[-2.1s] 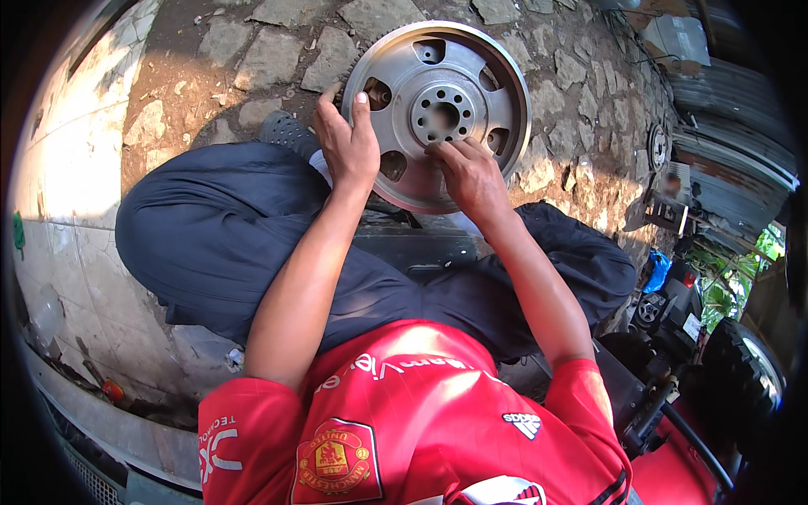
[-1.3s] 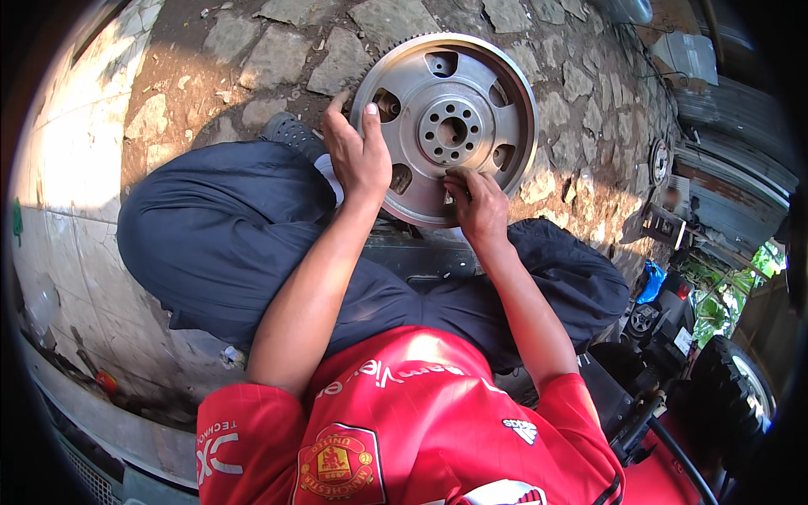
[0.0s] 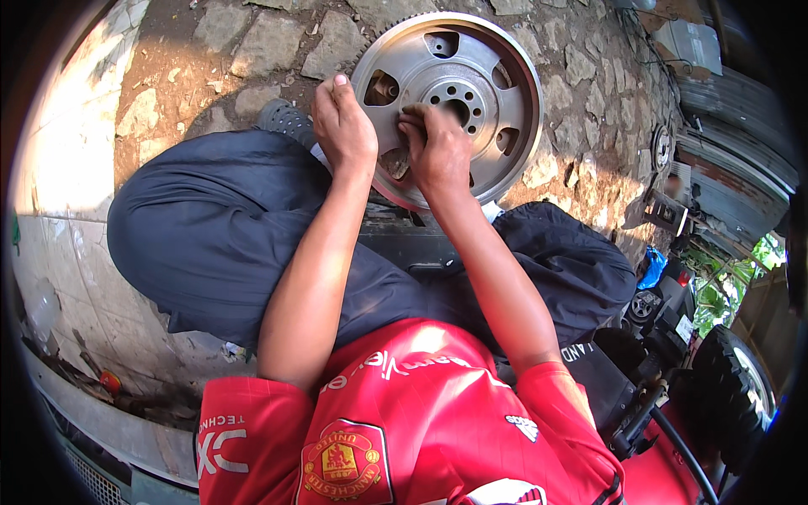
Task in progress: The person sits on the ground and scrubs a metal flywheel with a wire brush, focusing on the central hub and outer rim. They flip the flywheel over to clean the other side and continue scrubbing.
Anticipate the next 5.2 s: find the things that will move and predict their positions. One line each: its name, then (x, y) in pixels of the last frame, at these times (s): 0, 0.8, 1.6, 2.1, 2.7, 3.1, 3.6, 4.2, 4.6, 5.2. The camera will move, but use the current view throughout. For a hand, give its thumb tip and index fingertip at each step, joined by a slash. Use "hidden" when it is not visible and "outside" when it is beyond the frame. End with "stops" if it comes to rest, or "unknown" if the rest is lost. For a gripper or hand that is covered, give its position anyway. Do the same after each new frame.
small piece of brown sandpaper: (409, 112) (406, 108) (432, 80) (418, 92) (430, 79) (445, 67) (438, 77) (436, 80) (423, 87) (422, 89)
left hand: (334, 75)/(339, 84) (342, 75)/(346, 84) (357, 71)/(352, 74) (353, 70)/(352, 73) stops
right hand: (408, 131)/(412, 118) (408, 124)/(411, 112) (427, 81)/(439, 73) (415, 95)/(422, 83) (429, 80)/(435, 69) (429, 78)/(438, 70) (425, 80)/(435, 71) (429, 82)/(441, 76) (416, 92)/(429, 86) (417, 88)/(432, 84)

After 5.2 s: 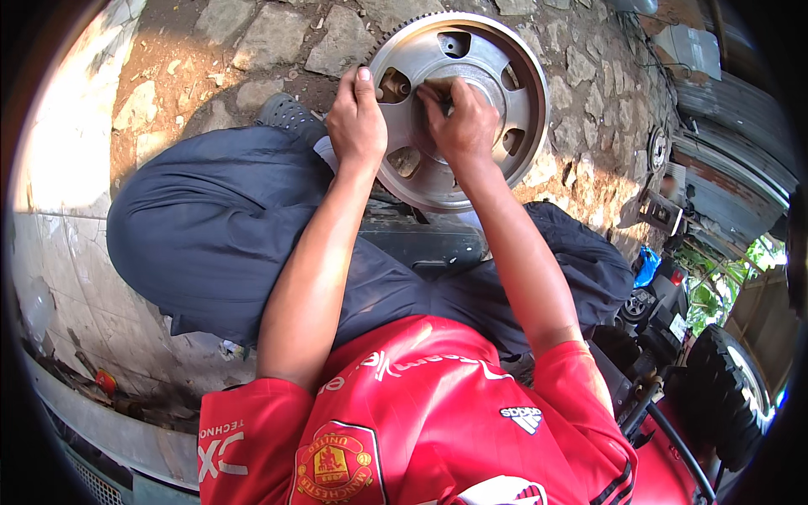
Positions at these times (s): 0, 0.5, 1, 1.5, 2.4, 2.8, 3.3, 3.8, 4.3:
small piece of brown sandpaper: (432, 87) (433, 88) (438, 82) (453, 69) (433, 86) (445, 70) (449, 71) (438, 76) (471, 67)
right hand: (427, 86)/(442, 83) (429, 85)/(445, 84) (432, 81)/(447, 81) (435, 76)/(447, 74) (425, 84)/(444, 86) (432, 75)/(449, 75) (434, 75)/(452, 72) (432, 79)/(449, 79) (464, 67)/(477, 68)

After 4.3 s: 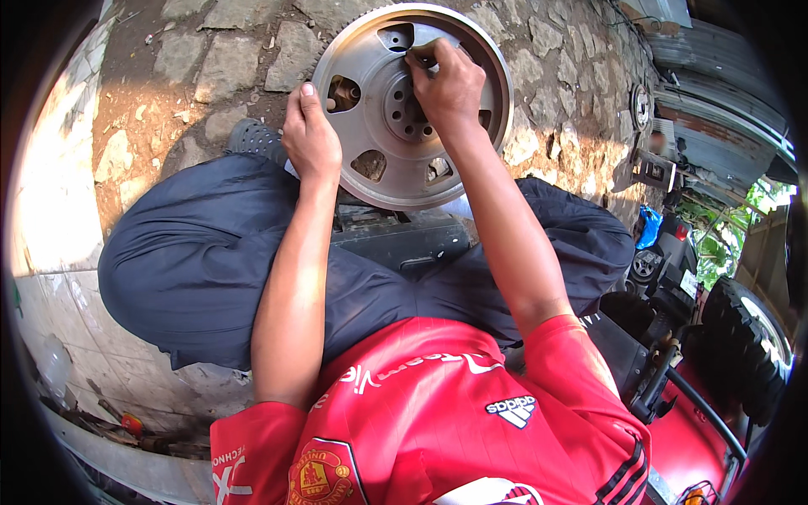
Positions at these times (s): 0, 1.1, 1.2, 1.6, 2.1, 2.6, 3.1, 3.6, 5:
small piece of brown sandpaper: (420, 57) (454, 61) (419, 54) (423, 51) (439, 57) (458, 68) (457, 67) (428, 51) (495, 161)
left hand: (305, 84)/(311, 86) (302, 85)/(305, 88) (303, 87)/(306, 90) (303, 87)/(306, 91) (303, 88)/(306, 90) (304, 86)/(309, 89) (306, 87)/(310, 90) (305, 84)/(309, 88) (498, 160)/(494, 129)
right hand: (414, 58)/(427, 57) (434, 64)/(447, 58) (415, 58)/(427, 48) (418, 56)/(430, 42) (429, 61)/(439, 50) (446, 68)/(456, 57) (444, 67)/(453, 56) (426, 59)/(435, 49) (507, 168)/(491, 149)

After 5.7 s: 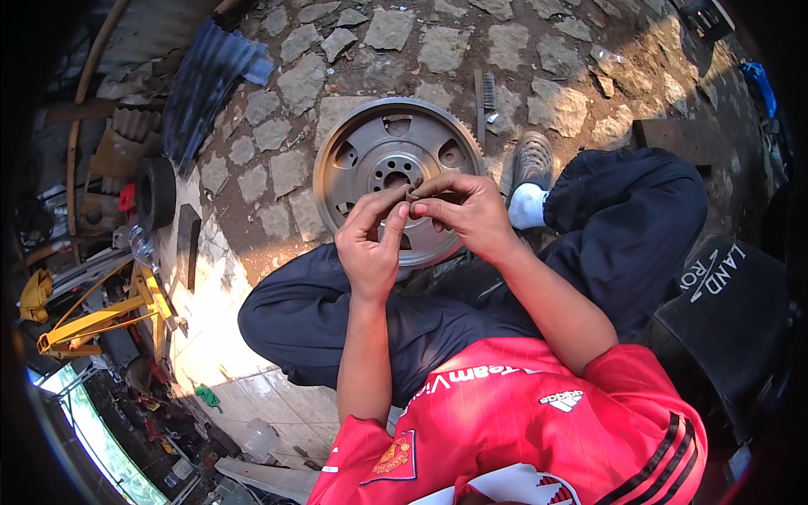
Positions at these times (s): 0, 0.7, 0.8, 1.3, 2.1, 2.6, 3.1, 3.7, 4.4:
small piece of brown sandpaper: (412, 198) (431, 184) (432, 185) (445, 155) (401, 136) (410, 131) (395, 135) (409, 134) (400, 134)
left hand: (404, 206)/(404, 189) (416, 208)/(390, 173) (418, 208)/(388, 177) (375, 207)/(347, 193) (334, 191)/(322, 190) (332, 192)/(328, 187) stops
right hand: (416, 209)/(412, 198) (422, 198)/(418, 177) (426, 200)/(423, 181) (442, 163)/(445, 151) (405, 140)/(401, 131) (409, 138)/(404, 128) (403, 138)/(396, 129) (408, 136)/(401, 129) (401, 140)/(392, 132)

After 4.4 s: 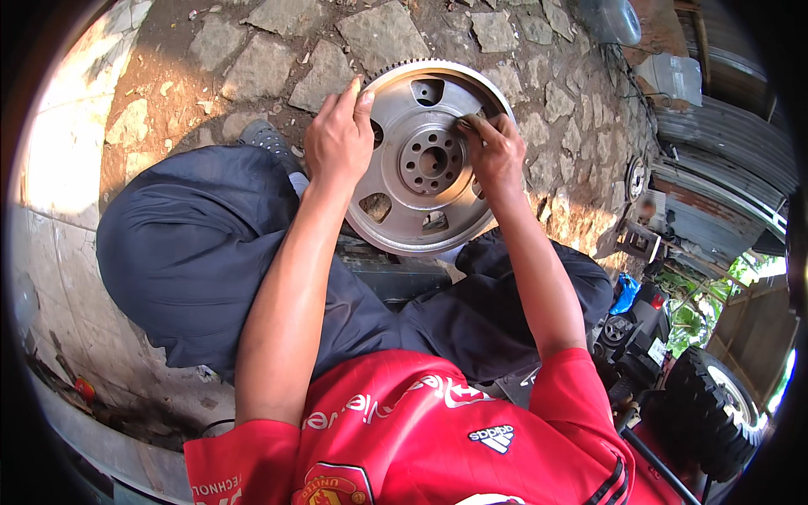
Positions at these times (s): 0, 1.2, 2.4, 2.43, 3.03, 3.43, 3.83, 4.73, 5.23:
small piece of brown sandpaper: (465, 122) (455, 113) (482, 162) (484, 162) (477, 133) (482, 145) (482, 161) (488, 175) (485, 180)
right hand: (458, 125)/(461, 113) (452, 120)/(453, 109) (476, 156)/(488, 149) (477, 158)/(488, 152) (476, 139)/(484, 133) (478, 148)/(487, 145) (476, 159)/(487, 158) (482, 170)/(488, 173) (477, 176)/(485, 183)

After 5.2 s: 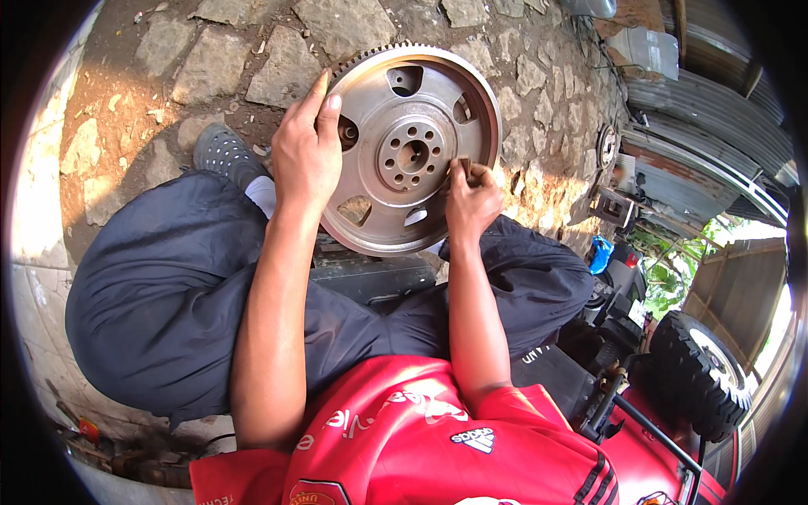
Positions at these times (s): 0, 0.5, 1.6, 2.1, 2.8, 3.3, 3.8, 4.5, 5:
small piece of brown sandpaper: (463, 165) (463, 134) (461, 128) (462, 158) (452, 117) (462, 129) (462, 129) (462, 129) (440, 100)
right hand: (455, 162)/(463, 168) (458, 137)/(469, 140) (457, 133)/(467, 131) (456, 151)/(466, 150) (452, 121)/(461, 118) (454, 130)/(463, 124) (454, 125)/(463, 119) (451, 125)/(462, 120) (440, 110)/(453, 109)

